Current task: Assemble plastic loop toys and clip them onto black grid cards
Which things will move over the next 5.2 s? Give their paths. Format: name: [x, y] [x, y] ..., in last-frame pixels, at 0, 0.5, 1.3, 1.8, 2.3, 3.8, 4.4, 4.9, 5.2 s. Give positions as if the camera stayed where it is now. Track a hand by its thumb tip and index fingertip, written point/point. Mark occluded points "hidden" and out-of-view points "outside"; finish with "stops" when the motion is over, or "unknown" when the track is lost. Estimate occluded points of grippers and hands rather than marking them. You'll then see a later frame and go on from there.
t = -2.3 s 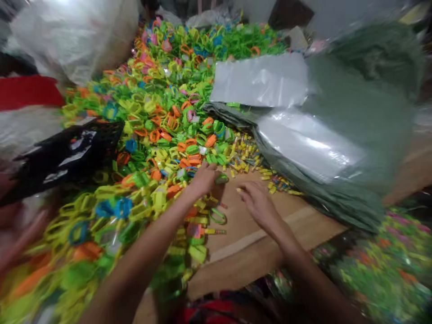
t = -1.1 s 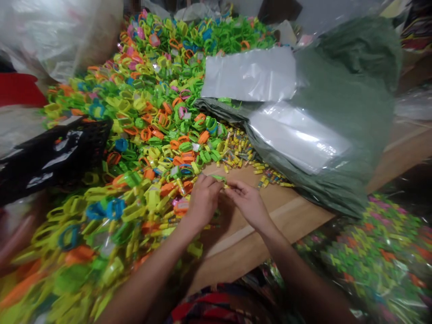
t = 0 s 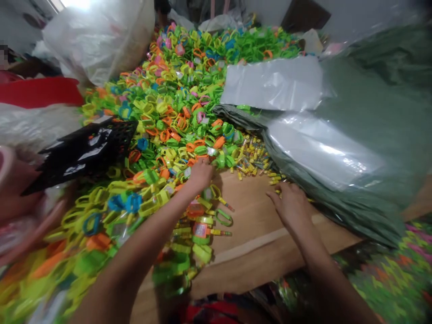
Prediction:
yellow plastic loop toy: [209, 164] [227, 172] [233, 182] [234, 184] [230, 193] hidden hidden hidden hidden
small yellow pencil piece: [278, 189] [247, 187] [244, 191] [245, 194] hidden hidden hidden hidden hidden
blue plastic loop toy: [202, 171] [202, 171] [202, 171] [202, 171] [202, 171] [233, 180] [233, 186] [206, 196] [212, 194]
left hand: [209, 173]/[214, 175] [226, 177]/[223, 177] [231, 182]/[225, 185] [235, 185]/[228, 187] [233, 196]/[224, 198] [238, 185]/[231, 182] [239, 191]/[232, 190] [209, 184]/[204, 185] [225, 171]/[232, 171]
right hand: [269, 191]/[275, 190] [247, 192]/[241, 184] [244, 192]/[239, 189] [246, 196]/[240, 194] [242, 202]/[237, 199] [244, 192]/[237, 187] [242, 197]/[238, 197] [244, 181]/[233, 179] [242, 187]/[231, 186]

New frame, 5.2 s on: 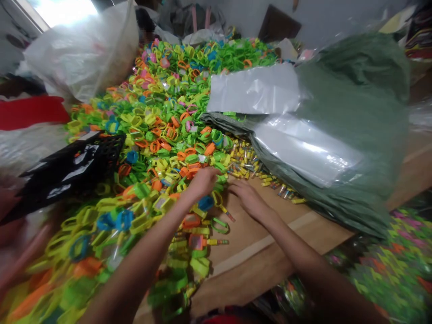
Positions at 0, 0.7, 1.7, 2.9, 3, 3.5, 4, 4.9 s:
green plastic loop toy: [220, 178] [224, 179] [226, 187] [214, 211] stops
orange plastic loop toy: hidden hidden [197, 169] [203, 171] [205, 172] [218, 185] [220, 188] [205, 183]
left hand: [216, 178]/[223, 178] [226, 181]/[220, 185] [229, 189]/[223, 191] [204, 174]/[202, 175] [208, 176]/[206, 177] [222, 194]/[227, 192] [222, 197]/[231, 197] [202, 174]/[204, 174]
right hand: [235, 192]/[224, 193] [232, 190]/[229, 187] [231, 200]/[228, 197] [236, 190]/[231, 193] [237, 190]/[231, 194] [226, 195]/[225, 189] [226, 200]/[226, 192] [248, 186]/[242, 179]

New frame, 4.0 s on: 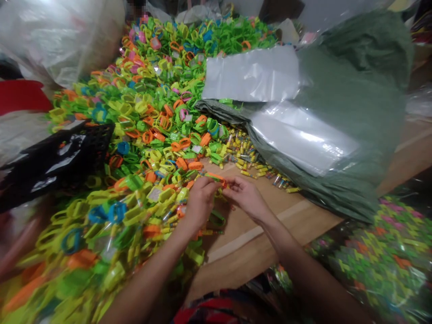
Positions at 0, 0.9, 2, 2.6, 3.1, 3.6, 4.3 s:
orange plastic loop toy: [215, 178] [200, 174] [200, 174] [200, 174] [200, 174] hidden hidden
orange plastic loop toy: [195, 167] [196, 163] [221, 176] [208, 198] stops
orange plastic loop toy: [182, 165] [182, 165] [182, 165] [183, 163] [191, 161] [214, 170] [214, 173]
left hand: [217, 188]/[226, 188] [197, 165]/[200, 165] [224, 180]/[219, 180] [179, 162]/[187, 162] [191, 167]/[187, 164] [217, 175]/[211, 175] [221, 180]/[214, 179]
right hand: [221, 191]/[222, 183] [244, 177]/[237, 169] [225, 183]/[222, 182] [246, 169]/[239, 172] [246, 172]/[238, 174] [223, 183]/[221, 177] [224, 187]/[222, 178]

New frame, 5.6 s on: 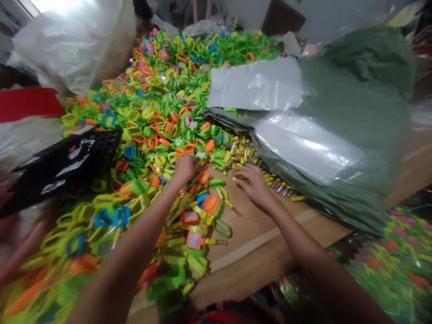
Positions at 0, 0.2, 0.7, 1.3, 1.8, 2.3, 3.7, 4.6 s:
green plastic loop toy: [196, 163] [202, 162] [219, 176] [223, 185] [200, 181] hidden hidden hidden
small yellow pencil piece: [235, 179] [236, 171] [230, 182] [230, 192] hidden hidden hidden hidden
orange plastic loop toy: hidden hidden hidden [207, 168] [207, 168] hidden [214, 188] [138, 248]
left hand: [199, 167]/[199, 167] [204, 165]/[202, 166] [222, 178]/[215, 176] [226, 192]/[220, 190] [200, 172]/[197, 179] unknown
right hand: [237, 179]/[232, 177] [237, 173]/[235, 170] [229, 186]/[226, 181] [226, 195]/[221, 194] [243, 182]/[230, 179] [233, 182]/[231, 182] [224, 198]/[218, 195] [166, 247]/[169, 234]

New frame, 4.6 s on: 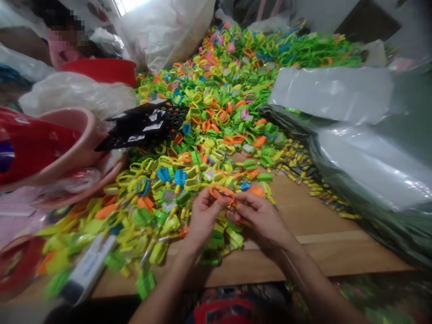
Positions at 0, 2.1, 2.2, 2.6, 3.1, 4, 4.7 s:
black grid card: [145, 121] [145, 121] [145, 121] [135, 131] [154, 170] [211, 286] [214, 260]
left hand: [229, 198]/[225, 197] [182, 242]/[179, 225] [171, 244]/[165, 229] [158, 235]/[160, 224] [156, 235]/[157, 223] [181, 288]/[185, 273] [189, 254]/[185, 235]

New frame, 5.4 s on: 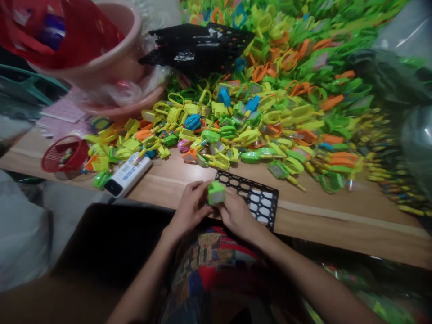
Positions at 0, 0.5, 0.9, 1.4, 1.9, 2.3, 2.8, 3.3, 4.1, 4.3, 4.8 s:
black grid card: [244, 200] [254, 199] [254, 199] [254, 199] [254, 199] [254, 199] [254, 199] [254, 199] [251, 202] [253, 203] [249, 208]
green plastic loop toy: [216, 193] [205, 201] [207, 194] [212, 196] [206, 195] [211, 190] [212, 190] hidden hidden hidden hidden
green plastic loop toy: [278, 170] [302, 175] [239, 180] [217, 191] [215, 190] [216, 185] [217, 184] hidden hidden hidden hidden
orange plastic loop toy: hidden [302, 153] [302, 153] [302, 153] [299, 160] [314, 151] [224, 179] [217, 182] [219, 181] [221, 180] [216, 186]
yellow plastic loop toy: hidden hidden hidden [301, 164] [301, 164] [301, 164] [301, 164] [290, 164] [261, 163] [238, 167] [238, 175]
left hand: [212, 207]/[210, 182] [206, 202]/[204, 180] [215, 193]/[214, 170] [222, 195]/[224, 173] [220, 185]/[221, 181] [220, 187]/[218, 165] [222, 188]/[218, 162] [220, 185]/[219, 174] [220, 181]/[216, 166] [220, 183]/[216, 163] [219, 189]/[224, 171]
right hand: [217, 202]/[209, 205] [296, 180]/[292, 176] [232, 193]/[228, 195] [223, 197]/[214, 197] [298, 174]/[294, 168] [293, 172]/[291, 169] [227, 191]/[217, 191] [285, 160]/[273, 158] [250, 177]/[241, 175] [229, 181]/[220, 180] [242, 174]/[235, 172]

